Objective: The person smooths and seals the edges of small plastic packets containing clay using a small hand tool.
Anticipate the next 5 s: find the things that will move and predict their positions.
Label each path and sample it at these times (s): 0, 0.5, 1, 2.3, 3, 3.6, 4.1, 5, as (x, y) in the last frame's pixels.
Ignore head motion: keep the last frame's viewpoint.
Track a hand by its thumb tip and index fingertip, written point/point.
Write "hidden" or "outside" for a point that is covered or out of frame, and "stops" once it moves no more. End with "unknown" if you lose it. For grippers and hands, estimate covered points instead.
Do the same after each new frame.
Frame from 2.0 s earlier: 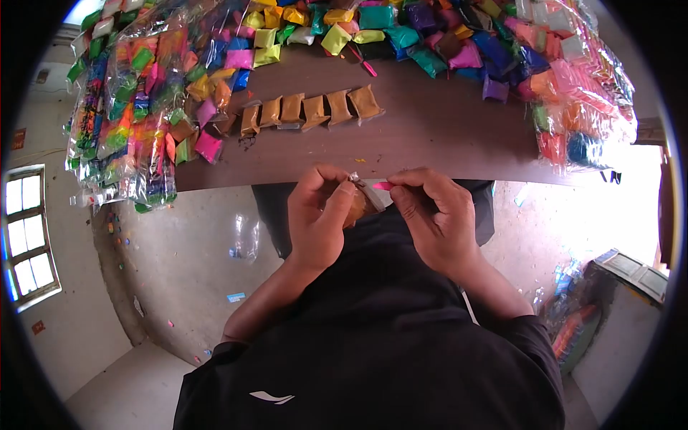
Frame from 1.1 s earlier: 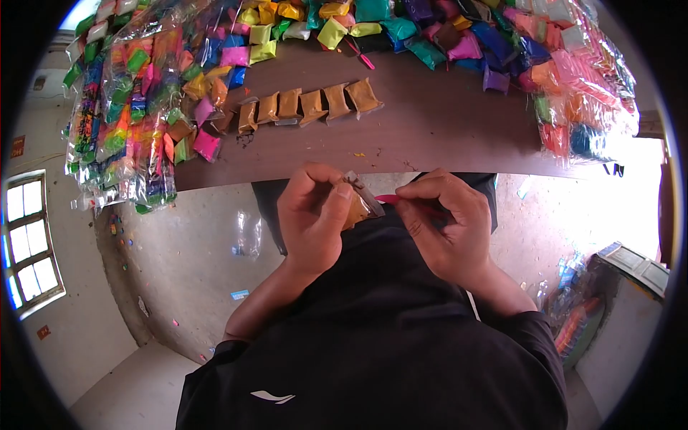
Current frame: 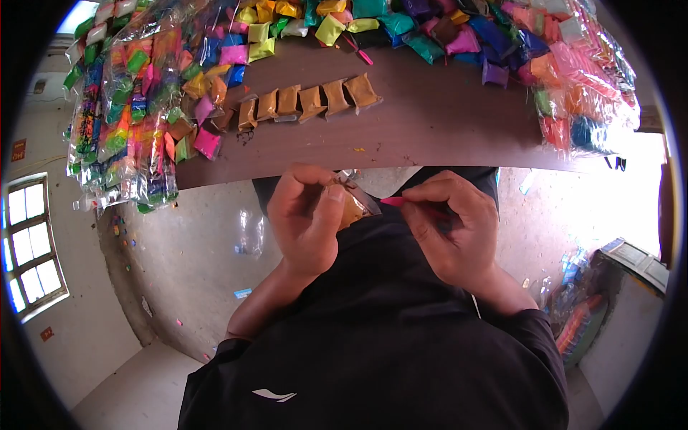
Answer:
pink plastic sculpting tool: (398, 201) (396, 209) (396, 210) (387, 203) (388, 199) (388, 196) (405, 164) (392, 175)
tan clay packet: (354, 205) (356, 209) (356, 209) (368, 217) (371, 214) (372, 210) (374, 194) (373, 202)
left hand: (335, 190)/(331, 186) (334, 197)/(331, 188) (337, 201)/(332, 189) (358, 196)/(359, 198) (361, 192)/(362, 194) (361, 186)/(364, 190) (363, 173)/(365, 178) (361, 176)/(366, 183)
right hand: (413, 206)/(413, 196) (409, 214)/(412, 204) (409, 214)/(413, 204) (399, 205)/(397, 202) (402, 201)/(399, 200) (402, 197)/(398, 197) (412, 166)/(412, 176) (405, 181)/(409, 173)

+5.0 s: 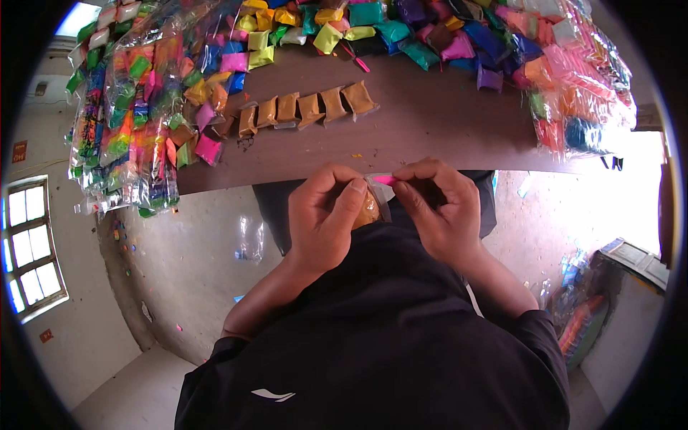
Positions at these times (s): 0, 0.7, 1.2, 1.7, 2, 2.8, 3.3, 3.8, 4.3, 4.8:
pink plastic sculpting tool: (387, 180) (387, 200) (388, 227) (380, 247) (395, 263) (409, 181) (420, 184) (417, 195) (423, 177) (422, 156)
tan clay packet: (369, 205) (369, 216) (370, 228) (370, 236) (373, 231) (368, 174) (365, 179) (375, 206) (395, 202) (394, 172)
left hand: (357, 180)/(362, 188) (364, 185)/(366, 197) (370, 204)/(366, 209) (379, 217)/(374, 219) (379, 214)/(375, 213) (357, 180)/(345, 150) (356, 190)/(346, 156) (373, 201)/(371, 176) (364, 185)/(371, 173) (377, 198)/(371, 175)
right hand: (400, 185)/(404, 177) (401, 203)/(402, 197) (408, 219)/(404, 215) (398, 239)/(396, 234) (398, 244)/(395, 241) (381, 194)/(380, 189) (397, 195)/(395, 186) (414, 193)/(392, 181) (411, 177)/(405, 170) (412, 158)/(411, 151)

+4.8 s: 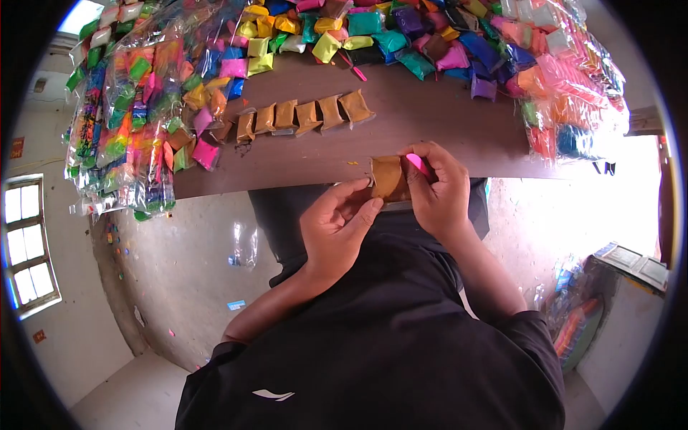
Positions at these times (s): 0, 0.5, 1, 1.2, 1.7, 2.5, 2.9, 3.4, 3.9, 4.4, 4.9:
pink plastic sculpting tool: (417, 163) (412, 188) (417, 182) (422, 178) (440, 109) (395, 155) (391, 158) (400, 162) (397, 164) (393, 169) (414, 174)
tan clay packet: (390, 178) (376, 161) (377, 165) (383, 160) (413, 102) (405, 105) stops
tan clay packet: (356, 107) (356, 107) (356, 107) (356, 107) (358, 107) (370, 159) (377, 168) (378, 168) (379, 171) (379, 168) (383, 173)
left hand: (374, 204)/(367, 182) (364, 188)/(359, 175) (368, 189)/(363, 180) (369, 179)/(363, 173) (364, 115)/(355, 83) (360, 144)/(379, 121) (365, 155)/(385, 135) (359, 152)/(381, 133) (366, 154)/(387, 136) (375, 166)/(389, 154) (374, 161)/(393, 152)
right hand: (407, 166)/(407, 159) (389, 185)/(396, 167) (389, 185)/(398, 173) (398, 178)/(405, 171) (426, 115)/(431, 109) (406, 162)/(403, 165) (399, 165)/(397, 165) (409, 171)/(410, 170) (404, 173)/(404, 172) (407, 170)/(404, 177) (422, 180)/(422, 183)

